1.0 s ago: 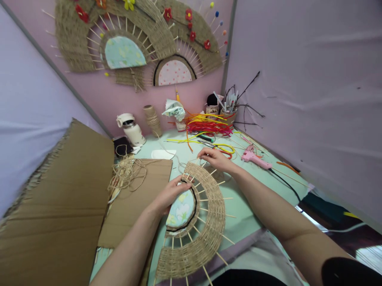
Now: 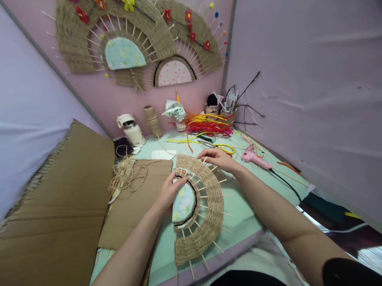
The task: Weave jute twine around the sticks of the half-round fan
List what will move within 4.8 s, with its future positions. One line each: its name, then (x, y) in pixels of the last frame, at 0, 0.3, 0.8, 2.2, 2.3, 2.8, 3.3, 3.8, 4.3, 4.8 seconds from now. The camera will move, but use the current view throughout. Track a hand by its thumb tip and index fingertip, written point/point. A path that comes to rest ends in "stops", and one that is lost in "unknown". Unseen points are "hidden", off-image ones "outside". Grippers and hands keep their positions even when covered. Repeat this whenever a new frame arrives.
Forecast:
half-round woven jute fan: (199, 205) (198, 204) (196, 197) (187, 183) (187, 183) (190, 178) (183, 171) (180, 168) (175, 164) (171, 163)
jute twine strand: (198, 158) (201, 156) (204, 156) (204, 156) (204, 156) (203, 157) (206, 153) (206, 154) (203, 159) (205, 155)
left hand: (188, 178)/(187, 174) (188, 177)/(185, 173) (185, 175)/(181, 172) (171, 168)/(166, 169) (170, 169)/(165, 168) (174, 170)/(176, 170) (174, 171)/(173, 160) (171, 169)/(168, 157) (165, 167)/(162, 156) (164, 166)/(158, 156)
right hand: (201, 159)/(198, 160) (202, 154)/(201, 157) (205, 151)/(204, 155) (208, 148)/(203, 156) (206, 150)/(202, 158) (202, 154)/(206, 161) (205, 147)/(204, 154) (206, 147)/(205, 154) (204, 151)/(199, 162) (204, 150)/(204, 157)

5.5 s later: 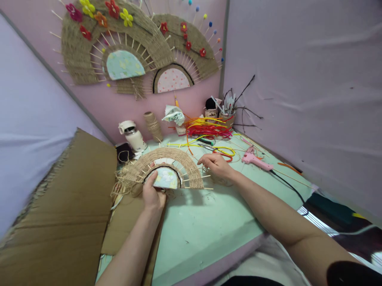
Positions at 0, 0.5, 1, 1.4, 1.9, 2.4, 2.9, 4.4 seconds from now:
half-round woven jute fan: (167, 166) (168, 163) (159, 160) (155, 161) (151, 160) (148, 161) (156, 161) (171, 164)
left hand: (158, 171)/(153, 162) (170, 173)/(172, 171) (169, 172)/(171, 172) (167, 171)/(167, 170) (160, 169)/(159, 167) (161, 169)/(159, 167) (166, 170)/(165, 170) (168, 174)/(169, 172)
right hand: (202, 158)/(198, 165) (202, 158)/(206, 166) (204, 153)/(200, 162) (205, 152)/(203, 157) (201, 159)/(198, 164) (196, 167)/(194, 171) (199, 159)/(199, 162) (200, 165)/(201, 168)

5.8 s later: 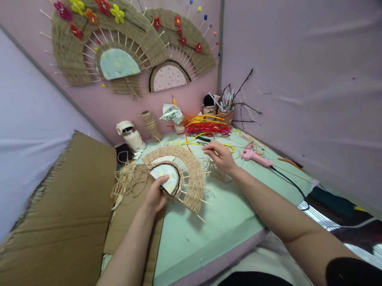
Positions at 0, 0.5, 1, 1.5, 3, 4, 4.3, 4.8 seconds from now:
half-round woven jute fan: (178, 169) (174, 168) (181, 169) (190, 184) (192, 197) (195, 202) (196, 207) (200, 217)
jute twine strand: (204, 152) (200, 158) (200, 157) (204, 150) (203, 151) (201, 155) stops
left hand: (169, 176)/(171, 172) (167, 174)/(168, 171) (173, 176)/(170, 170) (179, 182)/(176, 174) (180, 185)/(181, 177) (183, 190)/(185, 180) (183, 194)/(188, 184) (185, 203)/(193, 189)
right hand: (205, 150)/(203, 152) (199, 157)/(199, 160) (200, 155)/(199, 158) (205, 149)/(203, 151) (204, 150)/(202, 152) (202, 153)/(201, 156) (204, 151)/(201, 152) (202, 153)/(201, 156)

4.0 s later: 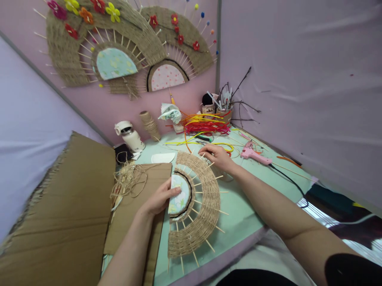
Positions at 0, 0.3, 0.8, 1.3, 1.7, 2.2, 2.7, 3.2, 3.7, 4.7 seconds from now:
half-round woven jute fan: (195, 202) (196, 207) (199, 216) (199, 215) (199, 221) (199, 228) (203, 220) (204, 216) (206, 212) (202, 227)
jute twine strand: (200, 154) (201, 151) (200, 153) (201, 152) (198, 158) (198, 160) (198, 158) (197, 157) (198, 156) (190, 171)
left hand: (182, 190)/(185, 179) (182, 194)/(187, 183) (185, 203)/(192, 189) (184, 202)/(191, 187) (186, 205)/(193, 191) (186, 214)/(197, 199) (190, 207)/(197, 191) (191, 203)/(197, 189) (193, 200)/(197, 187) (186, 177)/(186, 170)
right hand: (200, 153)/(200, 156) (202, 150)/(200, 152) (201, 152)/(200, 155) (202, 150)/(201, 153) (199, 157)/(198, 160) (200, 159)/(198, 162) (199, 160)/(197, 162) (200, 161)/(196, 163) (201, 155)/(197, 159) (188, 169)/(192, 178)

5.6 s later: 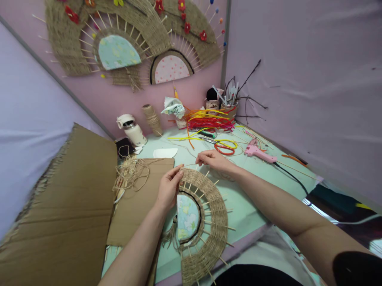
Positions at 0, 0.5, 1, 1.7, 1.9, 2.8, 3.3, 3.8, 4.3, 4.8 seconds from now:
half-round woven jute fan: (202, 221) (199, 217) (198, 219) (196, 211) (195, 208) (201, 195) (196, 192) (192, 184) (189, 179) (186, 176)
jute twine strand: (196, 162) (195, 168) (194, 169) (197, 163) (195, 166) (197, 159) (198, 156) (202, 152) stops
left hand: (186, 171)/(185, 165) (178, 169)/(177, 163) (178, 166)/(182, 166) (173, 165)/(175, 164) (169, 164)/(171, 163) (178, 171)/(183, 164) (176, 169)/(184, 167) (168, 166)/(176, 165) (164, 165)/(170, 162) (163, 165)/(169, 161)
right hand: (197, 155)/(196, 164) (194, 166)/(196, 173) (194, 168)/(194, 174) (196, 159)/(196, 168) (196, 160)/(195, 170) (196, 158)/(200, 164) (197, 156)/(203, 164) (203, 147)/(202, 157) (201, 148)/(199, 161) (201, 150)/(203, 158)

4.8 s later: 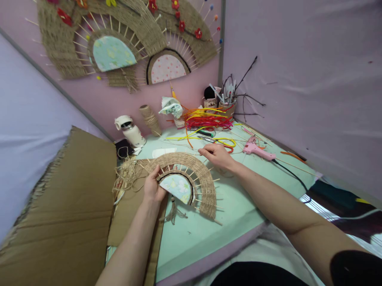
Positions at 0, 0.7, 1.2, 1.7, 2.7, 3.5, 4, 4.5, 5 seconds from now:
half-round woven jute fan: (184, 176) (178, 169) (180, 165) (176, 161) (165, 157) (159, 157) (155, 157) (153, 157) (155, 154)
left hand: (161, 165)/(167, 161) (152, 165)/(160, 160) (162, 165)/(169, 160) (169, 167)/(170, 164) (161, 165)/(161, 158) (157, 164)/(154, 156) (153, 164)/(150, 156) (150, 165)/(148, 157) (152, 163)/(152, 155)
right hand: (199, 150)/(202, 157) (199, 148)/(199, 157) (199, 147)/(204, 156) (202, 140)/(200, 154) (202, 144)/(201, 147) (200, 153)/(195, 152) (200, 149)/(199, 151) (198, 150)/(199, 157) (198, 150)/(200, 156)

